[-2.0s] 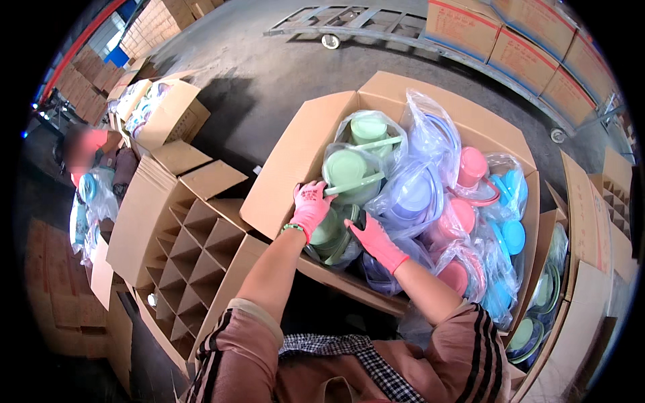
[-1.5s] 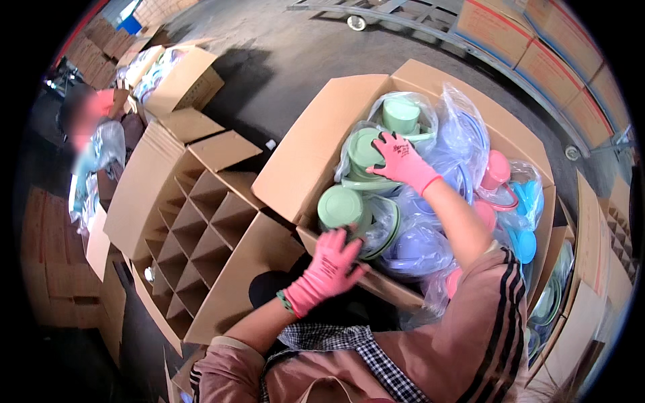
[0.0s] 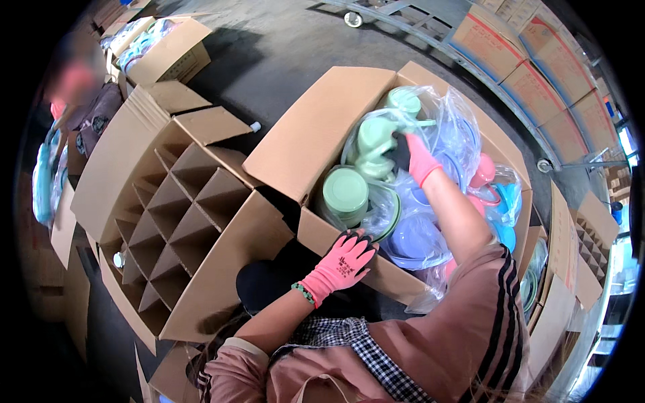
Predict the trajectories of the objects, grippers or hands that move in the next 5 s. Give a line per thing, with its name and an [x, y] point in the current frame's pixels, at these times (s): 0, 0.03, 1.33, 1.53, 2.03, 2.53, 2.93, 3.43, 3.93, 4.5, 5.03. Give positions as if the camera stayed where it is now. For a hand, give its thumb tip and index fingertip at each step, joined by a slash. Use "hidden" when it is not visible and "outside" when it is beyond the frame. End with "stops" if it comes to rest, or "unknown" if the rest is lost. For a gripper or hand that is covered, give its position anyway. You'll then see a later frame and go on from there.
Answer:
green thermos body with handles: [403, 115] [395, 116] [407, 125] [261, 206] outside [232, 372] [222, 373] outside [148, 335] [221, 340] [226, 357]
green thermos cup lid: [403, 100] [395, 101] [458, 93] outside [145, 372] [261, 281] [256, 286] outside [254, 358] hidden hidden
green thermos base cap with black center: hidden hidden [368, 140] [228, 282] outside [220, 401] [217, 400] outside [66, 277] [173, 306] [180, 329]
left hand: [362, 271]/[370, 248] [361, 271]/[368, 248] [237, 338]/[220, 325] [234, 354]/[191, 342] [231, 395]/outside [264, 380]/[244, 384] [266, 376]/[239, 371] [234, 398]/[220, 375] [214, 383]/[215, 363] [257, 361]/[227, 349] [162, 354]/[156, 343]
right hand: [374, 154]/[380, 142] [374, 161]/[378, 151] [472, 15]/outside unknown

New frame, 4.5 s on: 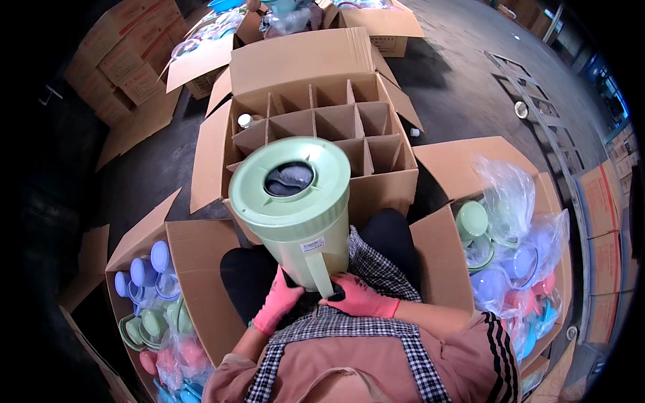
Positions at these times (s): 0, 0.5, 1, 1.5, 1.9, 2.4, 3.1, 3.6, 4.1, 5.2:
green thermos body with handles: [305, 242] [305, 256] [326, 255] [320, 257] [334, 254] [330, 234] stops
green thermos base cap with black center: [290, 183] [292, 200] [307, 200] [300, 207] [312, 193] [246, 129] [243, 159] [238, 166] [243, 165] [169, 190]
silver glass thermos liner: [246, 122] [246, 122] [246, 122] [246, 122] [246, 122] [246, 122] [246, 122] [246, 122] [246, 135] [216, 109]
left hand: [305, 285]/[288, 256] [239, 204]/[238, 192] [294, 232]/[261, 197] [272, 203]/[256, 181] [307, 220]/[271, 185] [243, 161]/[238, 149] [243, 170]/[239, 171] [232, 184]/[233, 180] [235, 185]/[237, 181] [187, 153]/[200, 140]
right hand: [321, 302]/[323, 279] [333, 198]/[335, 190] [356, 170]/[351, 167] [353, 194]/[348, 175] [358, 177]/[351, 163] [263, 159]/[257, 106] [245, 149]/[265, 154] [251, 114]/[252, 98] [257, 140]/[256, 128] [315, 156]/[312, 121]

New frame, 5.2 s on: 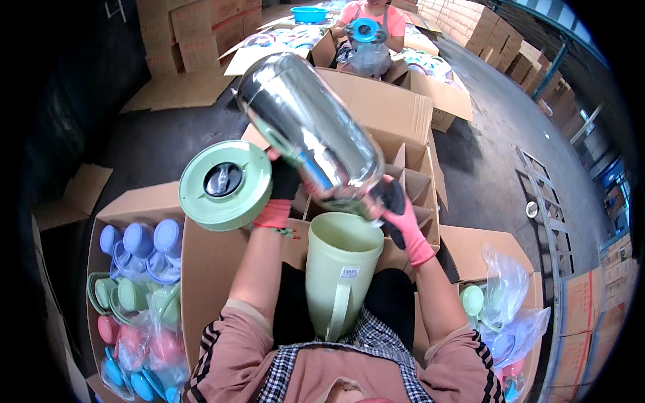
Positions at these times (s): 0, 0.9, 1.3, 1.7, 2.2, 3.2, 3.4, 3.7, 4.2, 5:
green thermos body with handles: [341, 274] [335, 289] [333, 296] [333, 296] [333, 302] [337, 283] [335, 282] [336, 287] [343, 297] [338, 298]
green thermos base cap with black center: [225, 184] [263, 252] [264, 246] [356, 219] [346, 247] [345, 219] [343, 216] [346, 223] [357, 238] [351, 240]
silver glass thermos liner: [307, 129] [339, 253] [337, 266] [337, 266] hidden hidden hidden hidden hidden hidden
left hand: [256, 156]/[276, 150] [277, 221]/[319, 218] [256, 220]/[268, 209] [330, 243]/[328, 188] [328, 301]/[313, 226] [300, 200]/[310, 201] [299, 193]/[309, 199] [309, 209]/[310, 208] [320, 233]/[319, 218] [323, 281]/[331, 243]
right hand: [372, 211]/[376, 177] [348, 271]/[334, 247] [359, 243]/[360, 222] [411, 190]/[371, 194] [356, 290]/[379, 234] [395, 193]/[372, 196] [392, 190]/[367, 196] [390, 199]/[368, 197] [399, 232]/[388, 211] [375, 281]/[378, 250]

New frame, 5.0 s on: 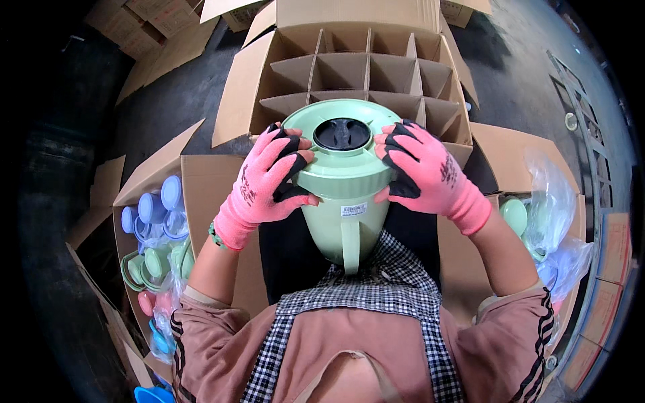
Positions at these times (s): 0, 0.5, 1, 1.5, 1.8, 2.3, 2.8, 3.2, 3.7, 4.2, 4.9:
green thermos body with handles: [345, 220] [327, 209] [339, 207] [336, 213] [332, 218] [349, 235] [316, 236] [317, 237] [337, 229] [340, 214] [347, 205]
green thermos base cap with black center: [343, 143] [276, 146] [319, 137] [334, 141] [309, 161] [330, 196] [304, 189] [302, 190] [301, 189] [340, 164] [348, 150]
left hand: [315, 202]/[312, 152] [264, 125]/[280, 120] [291, 131]/[291, 112] [276, 130]/[286, 115] [290, 142]/[291, 117] [309, 152]/[336, 153] [308, 148]/[340, 149] [310, 148]/[339, 148] [292, 151]/[311, 146] [307, 140]/[314, 142] [336, 153]/[334, 156]
right hand: [386, 194]/[382, 153] [365, 158]/[370, 124] [401, 100]/[390, 98] [365, 112]/[361, 111] [377, 111]/[370, 106] [389, 190]/[380, 186] [368, 186]/[367, 175] [373, 187]/[368, 184] [335, 157]/[348, 143] [439, 215]/[445, 213] [412, 225]/[422, 228]

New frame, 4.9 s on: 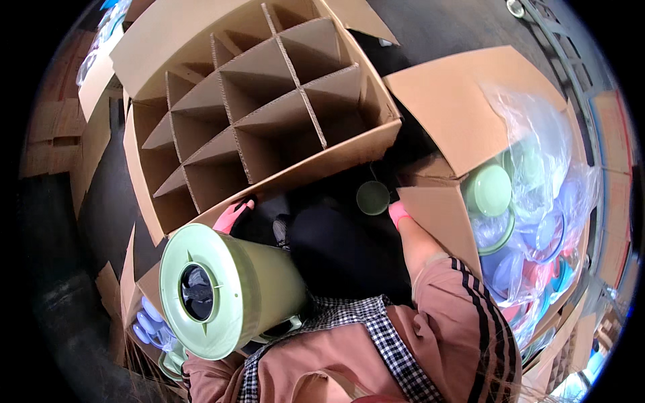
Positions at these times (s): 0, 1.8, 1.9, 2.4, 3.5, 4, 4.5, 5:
green thermos body with handles: [257, 287] [257, 287] [257, 287] [257, 287] [272, 275] [196, 313] [355, 344] [593, 136]
green thermos base cap with black center: [201, 291] [201, 291] [201, 291] [201, 291] [272, 154] hidden hidden hidden
clear plastic bag: [531, 141] [131, 168] [142, 166] [227, 237] [190, 269] [271, 302] [424, 363] [580, 133]
left hand: [249, 202]/[254, 199] [144, 254]/[125, 245] [157, 251]/[141, 241] [294, 332]/[291, 327] [251, 338]/[230, 327] [188, 319]/[213, 295] outside/[162, 322] [244, 234]/[237, 183]
right hand: [382, 202]/[395, 198] [243, 147]/[245, 124] [251, 164]/[256, 144] [326, 229]/[315, 209] [246, 340]/[232, 334] [308, 360]/[312, 334] [421, 347]/[461, 266] [564, 165]/[570, 165]

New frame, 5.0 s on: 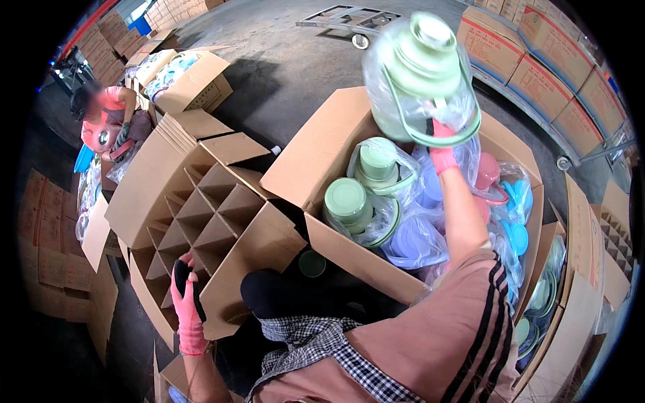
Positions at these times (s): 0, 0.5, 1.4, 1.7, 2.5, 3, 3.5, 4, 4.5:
green thermos body with handles: [418, 81] [389, 130] [398, 124] stops
green thermos cup lid: [312, 264] [312, 264] [325, 267] [299, 284] [268, 302] [239, 298] [261, 264] [394, 184] [412, 125]
clear plastic bag: [415, 91] [385, 134] [398, 134] stops
left hand: [190, 276]/[185, 257] [215, 300]/[206, 284] [206, 365]/[195, 358] [205, 355]/[194, 347] [262, 306]/[253, 292] [237, 326]/[239, 315] [267, 327]/[263, 317] [213, 318]/[206, 309] [207, 322]/[195, 317]
right hand: [414, 127]/[426, 120] [403, 151]/[410, 144] [329, 278]/[330, 275] [299, 284]/[303, 281] [290, 329]/[266, 290] [261, 321]/[231, 287] [242, 276]/[250, 245] [414, 177]/[401, 168] [407, 108]/[412, 113]

